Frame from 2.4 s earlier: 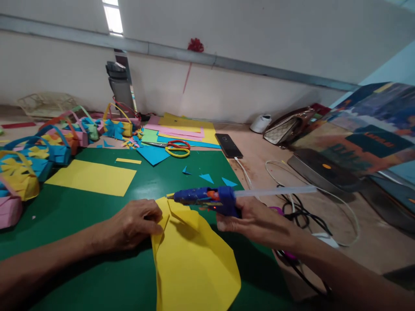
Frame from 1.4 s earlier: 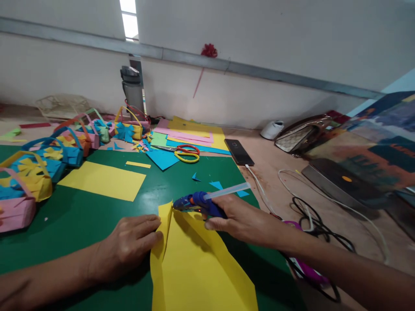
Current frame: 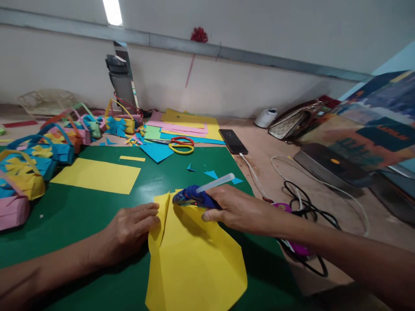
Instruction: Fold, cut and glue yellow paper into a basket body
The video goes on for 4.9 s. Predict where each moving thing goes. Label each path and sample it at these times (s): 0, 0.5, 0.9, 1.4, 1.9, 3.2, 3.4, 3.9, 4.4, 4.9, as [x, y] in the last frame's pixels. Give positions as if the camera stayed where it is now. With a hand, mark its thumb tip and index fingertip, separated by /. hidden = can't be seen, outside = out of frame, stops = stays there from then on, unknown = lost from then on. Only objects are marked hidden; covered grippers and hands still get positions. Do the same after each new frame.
blue hot glue gun: [192, 195] [194, 193] [200, 192] [217, 179] [216, 188] [216, 189] [216, 188] [205, 192] [191, 192] [184, 187]
folded yellow paper basket body: [193, 255] [194, 253] [195, 252] [195, 246] [193, 243] [194, 243] [194, 244] [196, 252] [198, 254] [197, 255]
left hand: [152, 222]/[158, 227] [152, 221]/[158, 228] [154, 215]/[163, 212] [162, 216]/[172, 210] [154, 224]/[176, 204] [163, 224]/[172, 216] [162, 221]/[175, 207] [167, 226]/[183, 220] [167, 227]/[183, 222] [168, 229]/[183, 222]
right hand: [204, 215]/[209, 211] [204, 214]/[204, 210] [207, 212]/[208, 209] [217, 196]/[210, 192] [217, 206]/[207, 197] [216, 206]/[208, 199] [215, 205]/[207, 195] [214, 213]/[203, 203] [201, 207]/[199, 204] [196, 202]/[195, 197]

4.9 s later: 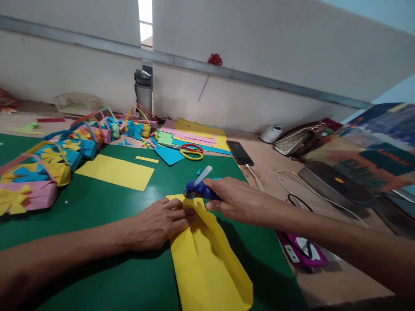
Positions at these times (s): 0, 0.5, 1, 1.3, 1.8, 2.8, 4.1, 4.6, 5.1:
blue hot glue gun: [197, 189] [199, 190] [202, 193] [199, 188] [221, 163] [219, 171] stops
folded yellow paper basket body: [206, 256] [207, 257] [208, 257] [206, 257] [206, 253] [205, 251] [196, 245] stops
left hand: [178, 229]/[193, 223] [177, 231]/[192, 226] [180, 230]/[190, 227] [179, 230]/[191, 227] [178, 227]/[195, 223] [181, 226]/[188, 225] [178, 222]/[186, 220] [182, 220]/[183, 220] [181, 220]/[183, 219]
right hand: [208, 203]/[207, 199] [211, 204]/[210, 200] [214, 208]/[213, 205] [209, 203]/[208, 200] [222, 177]/[217, 163] [223, 193]/[213, 192] [191, 213]/[184, 198] [190, 213]/[184, 198] [196, 223]/[188, 211]

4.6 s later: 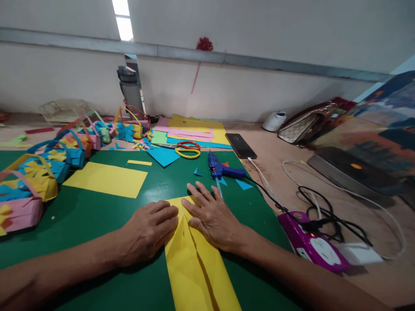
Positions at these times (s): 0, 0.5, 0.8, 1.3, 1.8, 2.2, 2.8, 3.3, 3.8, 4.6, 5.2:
folded yellow paper basket body: [196, 257] [196, 255] [196, 257] [194, 261] [198, 269] [201, 275] [199, 269] [199, 265] [188, 268] [190, 255] [198, 259]
left hand: [176, 229]/[179, 227] [176, 228]/[179, 225] [175, 232]/[185, 212] [150, 234]/[169, 227] [160, 223]/[177, 213] [162, 229]/[187, 235] [169, 216]/[177, 226] [171, 216]/[178, 217] [169, 215]/[174, 217] [171, 215]/[171, 211] [173, 218]/[173, 203]
right hand: [188, 217]/[181, 201] [194, 228]/[185, 216] [192, 227]/[187, 202] [209, 232]/[195, 220] [210, 225]/[199, 221] [219, 235]/[195, 235] [196, 213]/[200, 224] [197, 223]/[193, 218] [198, 224]/[195, 219] [189, 222]/[191, 206] [190, 222]/[188, 201]

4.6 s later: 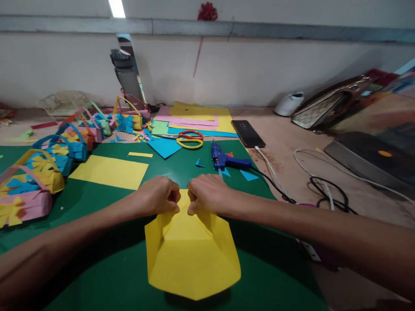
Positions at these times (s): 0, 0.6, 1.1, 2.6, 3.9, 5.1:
folded yellow paper basket body: [191, 244] [198, 249] [210, 249] [199, 233] [209, 254] [199, 265]
left hand: [173, 206]/[173, 203] [175, 210]/[174, 195] [173, 217]/[171, 210] [188, 196]/[191, 190] [196, 210]/[204, 203] [188, 213]/[191, 215]
right hand: [190, 213]/[192, 198] [191, 213]/[190, 192] [198, 215]/[194, 202] [210, 195]/[202, 190] [212, 209]/[206, 212] [229, 226]/[210, 218]

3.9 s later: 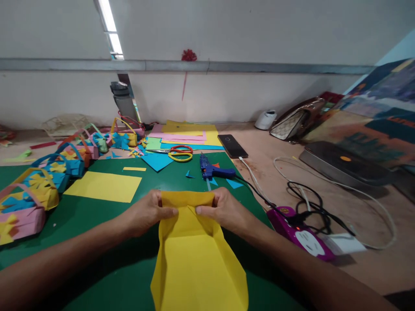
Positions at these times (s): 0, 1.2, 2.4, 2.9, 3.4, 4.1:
folded yellow paper basket body: [195, 255] [186, 267] [191, 266] [192, 262] [196, 264] [191, 261]
left hand: [183, 215]/[191, 209] [176, 219]/[179, 221] [183, 217]/[178, 215] [180, 215]/[185, 210] unknown
right hand: [197, 213]/[191, 216] [213, 229]/[197, 223] [196, 232]/[188, 202] [203, 216]/[199, 218] [202, 213]/[201, 219] [201, 214]/[192, 210]

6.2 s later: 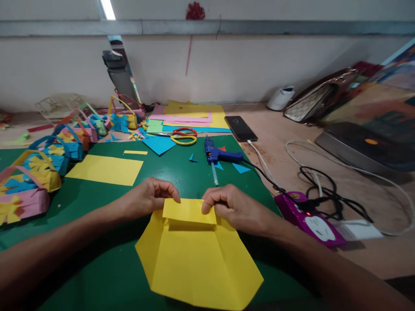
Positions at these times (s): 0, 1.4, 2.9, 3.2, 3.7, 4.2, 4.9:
folded yellow paper basket body: [194, 252] [190, 251] [188, 262] [186, 268] [187, 275] [182, 277] [171, 277]
left hand: [175, 208]/[178, 203] [174, 209]/[175, 203] [181, 206]/[178, 216] [181, 211]/[180, 219] [185, 217]/[181, 223] [184, 214]/[173, 219] [184, 215]/[170, 221]
right hand: [219, 208]/[203, 217] [203, 209]/[201, 211] [199, 210]/[202, 215] [199, 214]/[201, 218] [199, 222]/[204, 224] [199, 220]/[203, 221] [198, 216]/[213, 227]

